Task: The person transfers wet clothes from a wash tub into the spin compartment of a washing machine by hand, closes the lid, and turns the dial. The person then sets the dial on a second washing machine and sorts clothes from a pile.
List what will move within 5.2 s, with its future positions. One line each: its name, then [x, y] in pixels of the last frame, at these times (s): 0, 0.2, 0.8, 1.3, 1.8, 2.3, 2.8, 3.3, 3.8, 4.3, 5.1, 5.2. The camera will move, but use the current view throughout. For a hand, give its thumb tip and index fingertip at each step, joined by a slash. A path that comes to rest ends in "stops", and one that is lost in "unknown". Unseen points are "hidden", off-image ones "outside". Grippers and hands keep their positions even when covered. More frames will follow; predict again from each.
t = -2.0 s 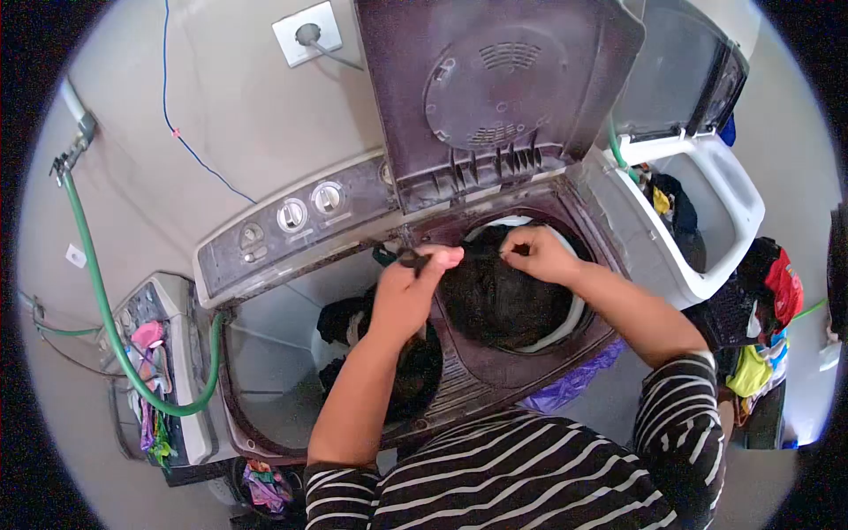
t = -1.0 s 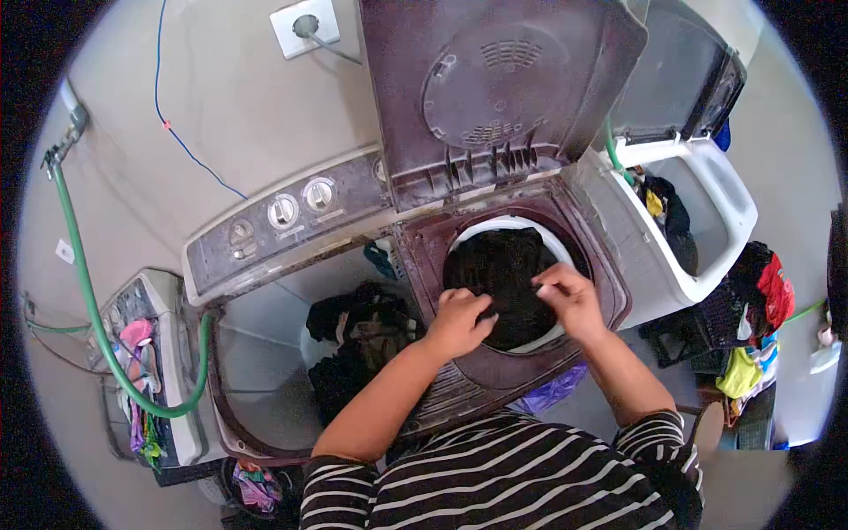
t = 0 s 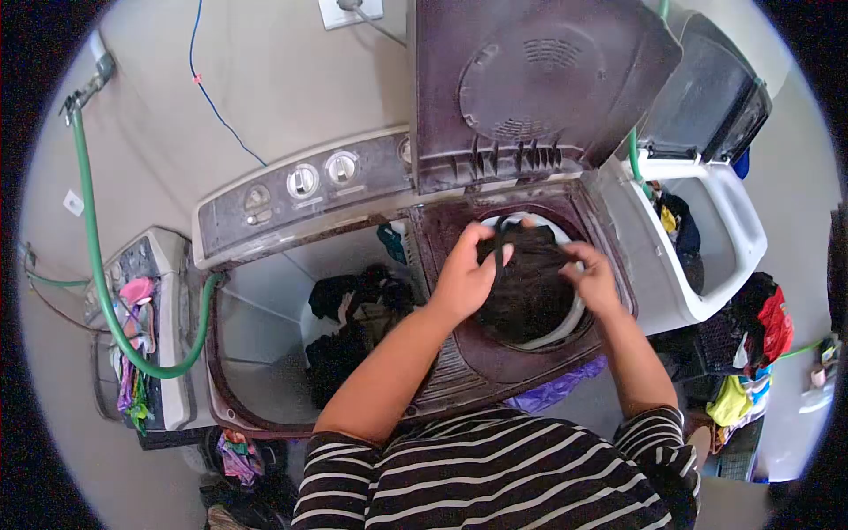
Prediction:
dark brown-black garment: [527, 284] [522, 273] [520, 276] [526, 267] [509, 284] [509, 284] [509, 284] hidden hidden hidden hidden hidden
bundle of black and taupe clothes: [368, 331] [368, 331] [368, 331] [352, 322] [259, 326] [321, 378] [551, 409] [596, 283] [574, 288] [595, 272] [522, 248] [521, 247]
left hand: [501, 252]/[496, 239] [449, 218]/[452, 199] [360, 321]/[353, 312] [356, 329]/[350, 322] [338, 334]/[337, 320] [329, 391]/[341, 346] [312, 311]/[310, 271] [492, 298]/[481, 256] [506, 300]/[503, 251] [507, 302]/[519, 238] [502, 295]/[523, 261] [501, 294]/[523, 262]
right hand: [564, 274]/[561, 251] [584, 253]/[582, 232] [481, 289]/[487, 267] [473, 276]/[477, 268] [388, 324]/[383, 280] [343, 338]/[342, 304] [533, 162]/[508, 142] [609, 279]/[608, 246] [570, 294]/[561, 275] [575, 295]/[579, 250] [542, 305]/[542, 300] [540, 304]/[541, 300]

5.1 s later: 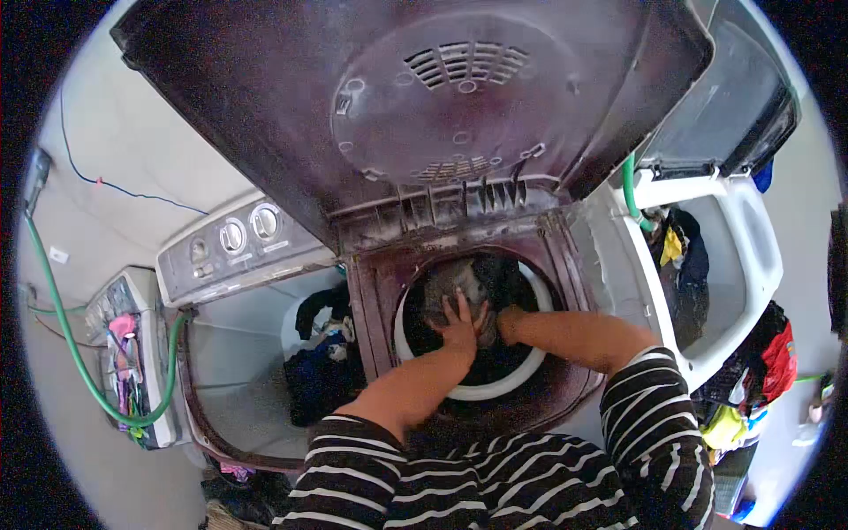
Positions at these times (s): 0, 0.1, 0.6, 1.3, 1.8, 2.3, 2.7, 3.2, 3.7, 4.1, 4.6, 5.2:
bundle of black and taupe clothes: [470, 305] [470, 301] [466, 325] [470, 334] [462, 333] [478, 312] [484, 316] [474, 323] [484, 314] [467, 325] [461, 334] [469, 335]
left hand: [459, 340]/[485, 303] [459, 338]/[486, 303] [463, 368]/[484, 318] [285, 425]/[281, 416] [269, 434]/[269, 428] [269, 439]/[268, 433] [271, 438]/[270, 432] [256, 452]/[253, 448] [265, 446]/[264, 440] [265, 446]/[264, 439] [268, 445]/[266, 439] [198, 224]/[155, 171]
right hand: [514, 340]/[515, 334] [513, 338]/[514, 333] [463, 303]/[476, 290] [435, 303]/[450, 276] [421, 338]/[429, 321] [441, 354]/[452, 351] [459, 370]/[462, 363] [449, 386]/[456, 383] [495, 352]/[497, 345] [485, 314]/[493, 312] [444, 302]/[453, 292] [424, 366]/[430, 329]

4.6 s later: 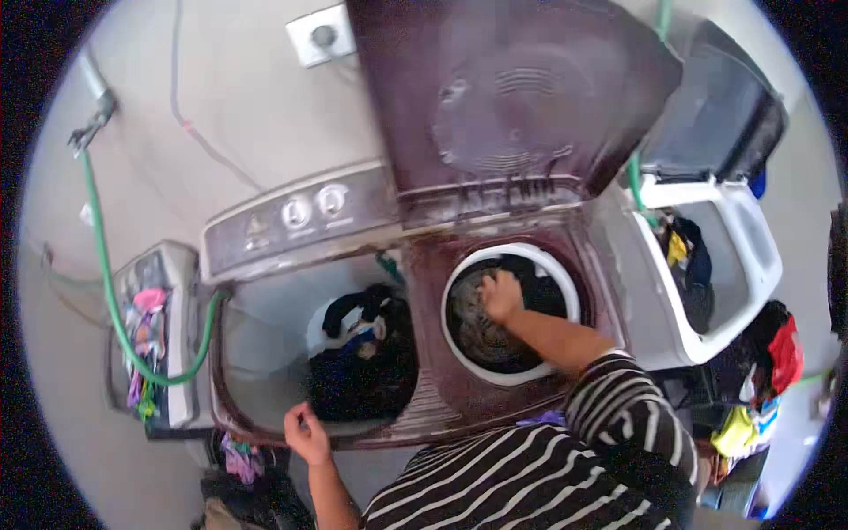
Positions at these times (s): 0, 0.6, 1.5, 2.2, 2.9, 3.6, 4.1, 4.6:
maroon spin compartment lid: [510, 106] [510, 106] [522, 321] [510, 319] stops
left hand: [307, 415]/[305, 409] [369, 133]/[320, 96] [461, 455]/[463, 436] [456, 449]/[455, 429] [439, 439]/[447, 419] [436, 437]/[448, 418] [436, 438]/[447, 420] [450, 444]/[451, 424]
right hand: [482, 288]/[490, 280] [470, 335]/[475, 303] [666, 336]/[666, 325] [500, 238]/[490, 221] [459, 177]/[457, 167] [454, 165]/[457, 168] [451, 165]/[448, 168] [424, 284]/[426, 278]

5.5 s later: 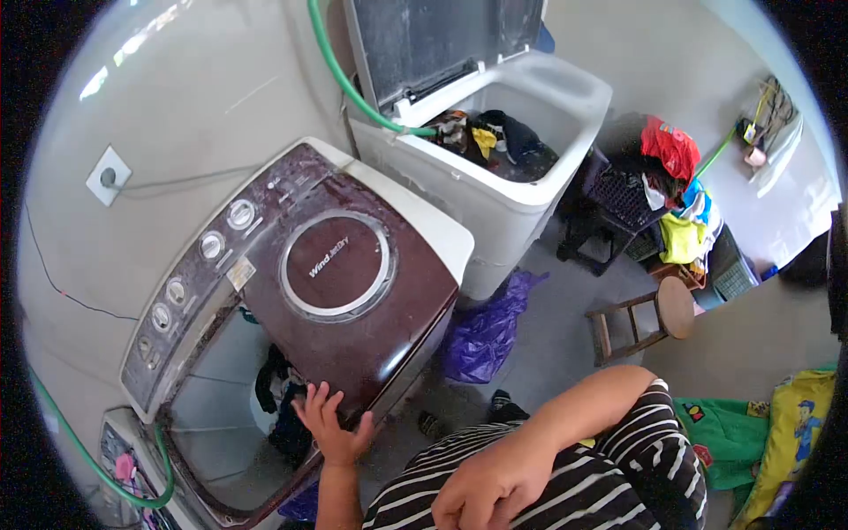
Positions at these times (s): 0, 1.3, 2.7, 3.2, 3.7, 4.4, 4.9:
large black and grey washer lid: [431, 33] [431, 33] [431, 33] [431, 33] [462, 27] [521, 21] [557, 63]
left hand: [365, 411]/[342, 396] [394, 345]/[367, 344] unknown
right hand: outside [627, 244]/[619, 244] unknown

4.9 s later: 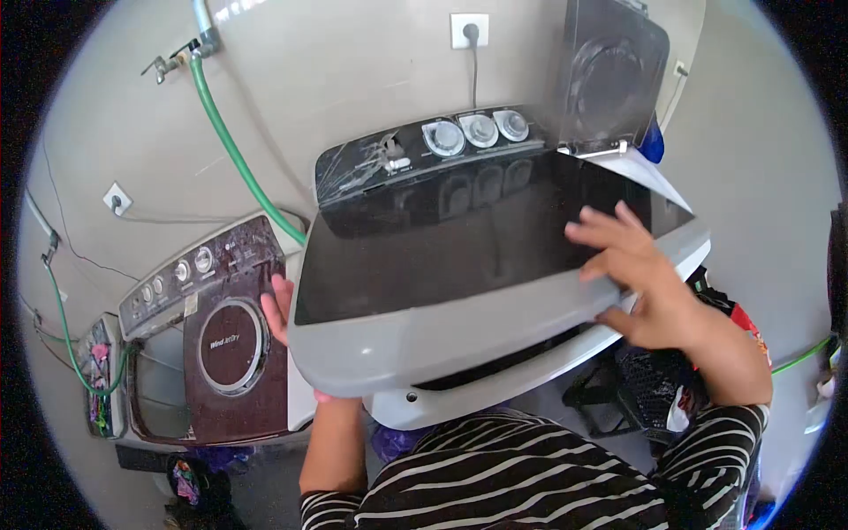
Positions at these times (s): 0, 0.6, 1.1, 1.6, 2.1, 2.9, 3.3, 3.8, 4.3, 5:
large black and grey washer lid: [470, 265] [488, 288] [471, 282] [464, 282] [464, 287] [462, 281] [466, 274] [463, 271] [436, 125] [415, 77]
left hand: [335, 340]/[274, 295] [347, 348]/[306, 331] [324, 358]/[305, 343] [327, 354]/[303, 334] [327, 359]/[307, 337] [344, 371]/[313, 341] [355, 359]/[313, 339] [365, 367]/[300, 334] [279, 371]/[249, 342] [299, 407]/[281, 388]
right hand: [605, 313]/[593, 284] [530, 155]/[530, 144] [515, 134]/[509, 116] [510, 131]/[513, 117] [505, 125]/[518, 115] [508, 126]/[526, 117] [487, 164]/[483, 137] [547, 371]/[472, 330] [506, 80]/[491, 40] [394, 20]/outside

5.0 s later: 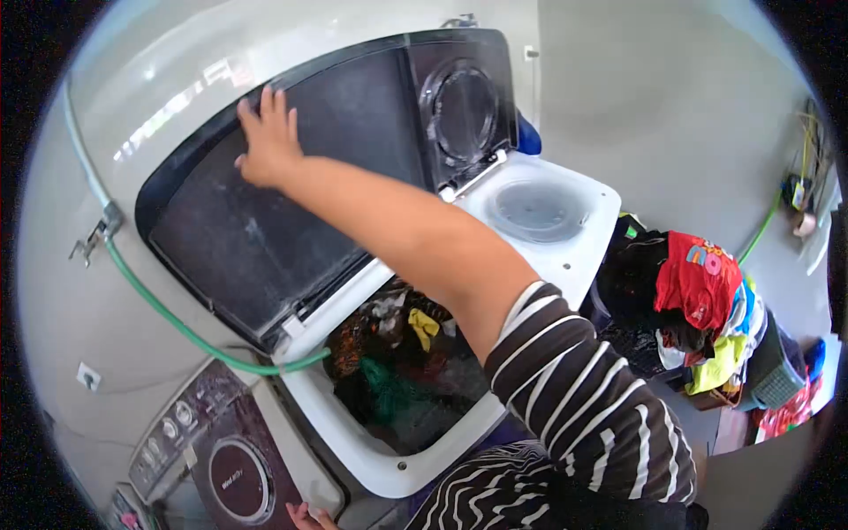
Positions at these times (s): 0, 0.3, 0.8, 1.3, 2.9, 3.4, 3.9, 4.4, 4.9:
left hand: [317, 510]/[295, 500] [340, 488]/[317, 481] [386, 458]/[362, 450] [382, 465]/[368, 455] [702, 275]/[703, 263] [718, 263]/[715, 246] [716, 263]/[719, 251] [711, 274]/[697, 258] [717, 258]/[698, 247]
right hand: [244, 160]/[248, 105] [340, 327]/[316, 312] [536, 401]/[525, 402] [609, 485]/[609, 483] [669, 437]/[665, 441] [703, 394]/[699, 398] [731, 326]/[727, 331] [718, 343]/[713, 348] [687, 276]/[686, 278]

